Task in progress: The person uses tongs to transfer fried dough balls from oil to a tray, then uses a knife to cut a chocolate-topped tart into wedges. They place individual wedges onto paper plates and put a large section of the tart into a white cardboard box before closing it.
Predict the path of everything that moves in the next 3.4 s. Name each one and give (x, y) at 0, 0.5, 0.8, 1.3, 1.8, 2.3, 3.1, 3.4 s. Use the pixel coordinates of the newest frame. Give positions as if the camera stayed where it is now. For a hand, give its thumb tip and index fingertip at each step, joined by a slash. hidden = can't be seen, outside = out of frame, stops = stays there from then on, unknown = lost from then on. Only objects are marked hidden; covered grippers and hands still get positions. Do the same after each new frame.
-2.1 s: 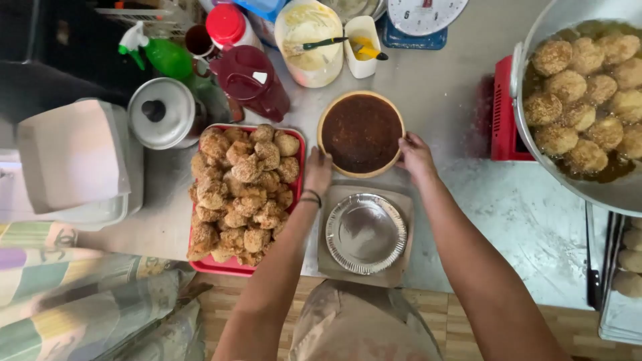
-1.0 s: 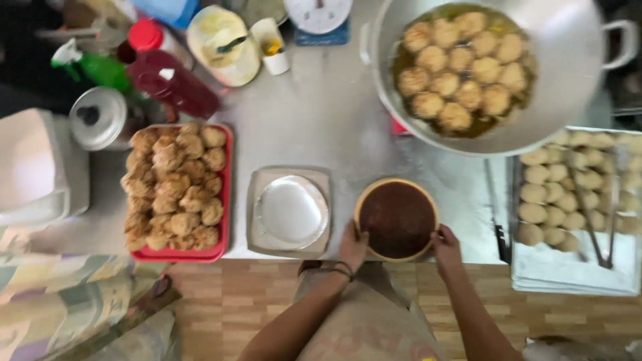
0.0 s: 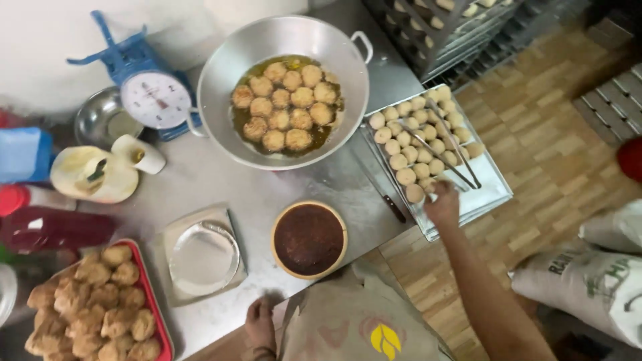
metal tongs: (444, 146) (437, 134) (455, 133) (387, 91) (360, 90) (354, 77) (374, 61) (346, 94)
left hand: (265, 301)/(264, 300) (258, 275)/(257, 269) (322, 285)/(318, 280) (298, 296)/(294, 288) (288, 352)/(282, 347) (281, 346)/(274, 339) (339, 342)/(327, 334) (333, 336)/(320, 328)
right hand: (428, 196)/(436, 181) (448, 167)/(468, 140) (472, 158)/(469, 151) (411, 103)/(416, 112) (365, 100)/(376, 106) (379, 100)/(394, 94) (390, 68)/(408, 69) (387, 97)/(389, 99)

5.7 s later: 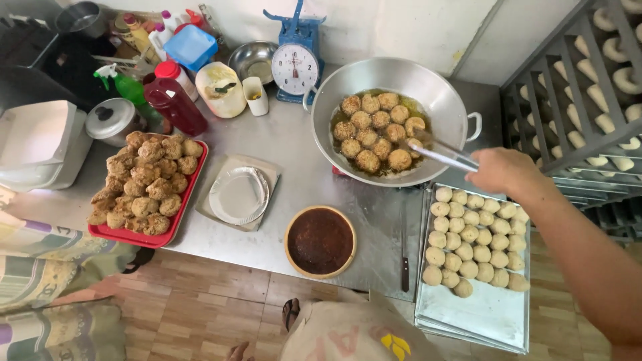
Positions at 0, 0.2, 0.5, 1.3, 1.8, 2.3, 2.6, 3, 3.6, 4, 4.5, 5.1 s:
metal tongs: (443, 153) (429, 169) (432, 150) (383, 160) (373, 165) (399, 166) (374, 158) (361, 155) (378, 143) (392, 148) (376, 128) (386, 133)
right hand: (471, 177)/(472, 173) (460, 186)/(460, 175) (452, 166)/(459, 173) (414, 185)/(412, 181) (398, 185)/(406, 190) (412, 182)/(415, 185) (399, 182)/(402, 182) (383, 176)/(390, 173) (405, 164)/(410, 171) (402, 163)/(406, 173) (400, 153)/(399, 160) (393, 150)/(396, 155)

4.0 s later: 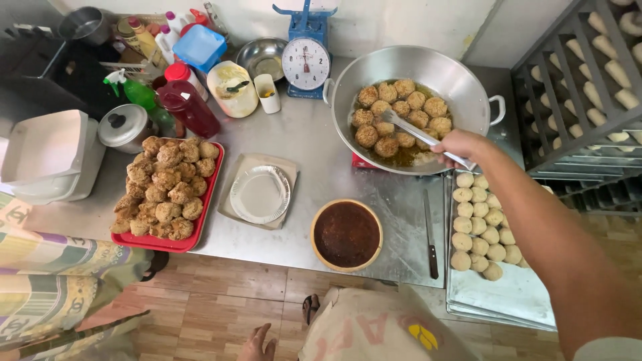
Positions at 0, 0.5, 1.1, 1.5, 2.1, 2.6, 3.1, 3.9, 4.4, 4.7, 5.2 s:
metal tongs: (423, 137) (406, 118) (415, 123) (419, 101) (430, 97) (437, 97) (529, 163) (502, 233) stops
long black-handled knife: (430, 236) (430, 236) (430, 236) (430, 236) (430, 236) (430, 236) (430, 236) (430, 236) (413, 268) (402, 293) (489, 354)
left hand: (274, 337)/(270, 323) (290, 323)/(288, 307) (290, 347)/(286, 329) (294, 344)/(290, 328) (294, 355)/(290, 338) outside/(294, 357) unknown
right hand: (435, 151)/(440, 162) (433, 142)/(433, 149) (425, 139)/(427, 144) (447, 128)/(445, 133) (449, 123)/(456, 126) (453, 123)/(461, 119) (518, 208)/(539, 195) (424, 252)/(437, 238) (415, 288)/(407, 276) (412, 321)/(401, 305) outside

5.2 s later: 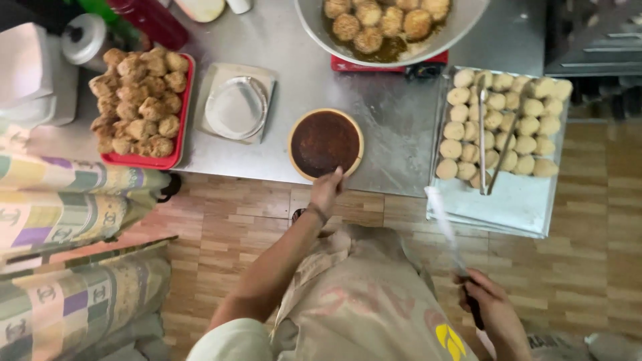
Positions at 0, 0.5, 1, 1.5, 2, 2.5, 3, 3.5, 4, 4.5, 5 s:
long black-handled knife: (454, 253) (389, 176) (359, 139) (310, 117) (308, 120) (302, 111) (294, 109) (291, 99) (293, 107) (293, 101) (313, 112)
left hand: (341, 173)/(342, 185) (270, 256)/(270, 247) (291, 156)/(285, 150) (323, 110)/(326, 109) (320, 108)/(325, 113) (319, 107)/(324, 110) (318, 106)/(323, 107) (318, 107)/(322, 107) (318, 106)/(322, 107) (318, 106)/(322, 110) (290, 123)/(288, 124)
right hand: (461, 284)/(453, 271) (395, 214)/(393, 211) (366, 175)/(371, 166) (330, 166)/(330, 141) (325, 170)/(330, 146) (321, 161)/(324, 138) (314, 156)/(317, 134) (313, 145)/(315, 124) (313, 151)/(315, 129) (314, 146)/(315, 124) (329, 164)/(337, 149)

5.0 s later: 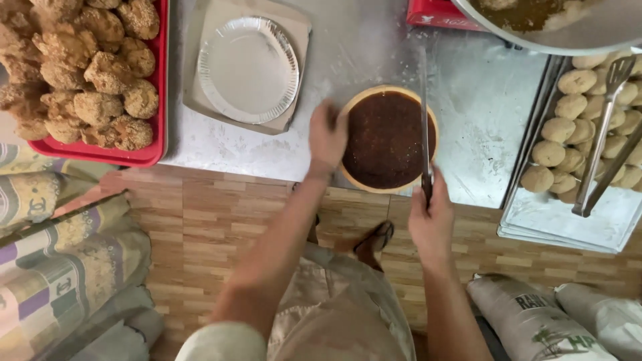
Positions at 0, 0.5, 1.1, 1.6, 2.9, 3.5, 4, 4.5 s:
long black-handled knife: (424, 125) (393, 180) (387, 183) (387, 189) (390, 234) (390, 120) (388, 122) (389, 134)
left hand: (349, 113)/(338, 109) (386, 185)/(367, 176) (385, 185)/(365, 177) (384, 185)/(363, 175) (387, 187)/(366, 177) stops
right hand: (418, 192)/(429, 167) (399, 221)/(386, 222) (391, 222)/(380, 230) (389, 227)/(379, 237) (397, 275)/(395, 289) (398, 168)/(398, 142) (396, 167)/(395, 140) (395, 183)/(394, 152)

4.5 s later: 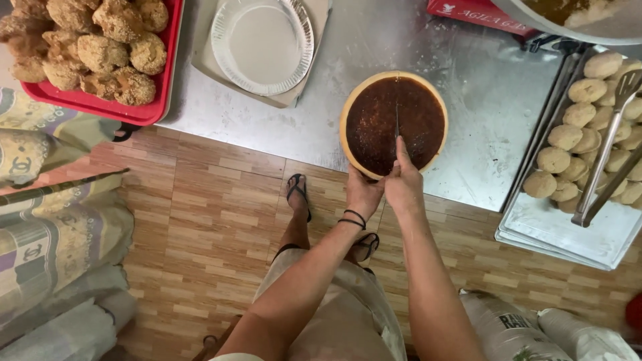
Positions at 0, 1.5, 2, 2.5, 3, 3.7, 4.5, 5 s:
chocolate-topped tart: (394, 125) (393, 127) (396, 128) (395, 126) (417, 129) (447, 156) (434, 130) (440, 129)
long black-handled knife: (397, 118) (389, 180) (387, 208) (471, 161) (470, 101) (484, 239) (456, 182) (448, 168)
left hand: (395, 172)/(370, 156) (394, 179)/(365, 163) (396, 183)/(366, 167) (345, 110)/(339, 106) (341, 86)/(338, 77) (419, 165)/(415, 158) (435, 162)/(409, 136) (452, 165)/(412, 136)
right hand: (399, 169)/(400, 138) (384, 230)/(390, 199) (388, 254)/(391, 225) (447, 203)/(443, 207) (446, 136)/(442, 134) (447, 261)/(438, 257) (450, 224)/(436, 221) (438, 211)/(425, 206)

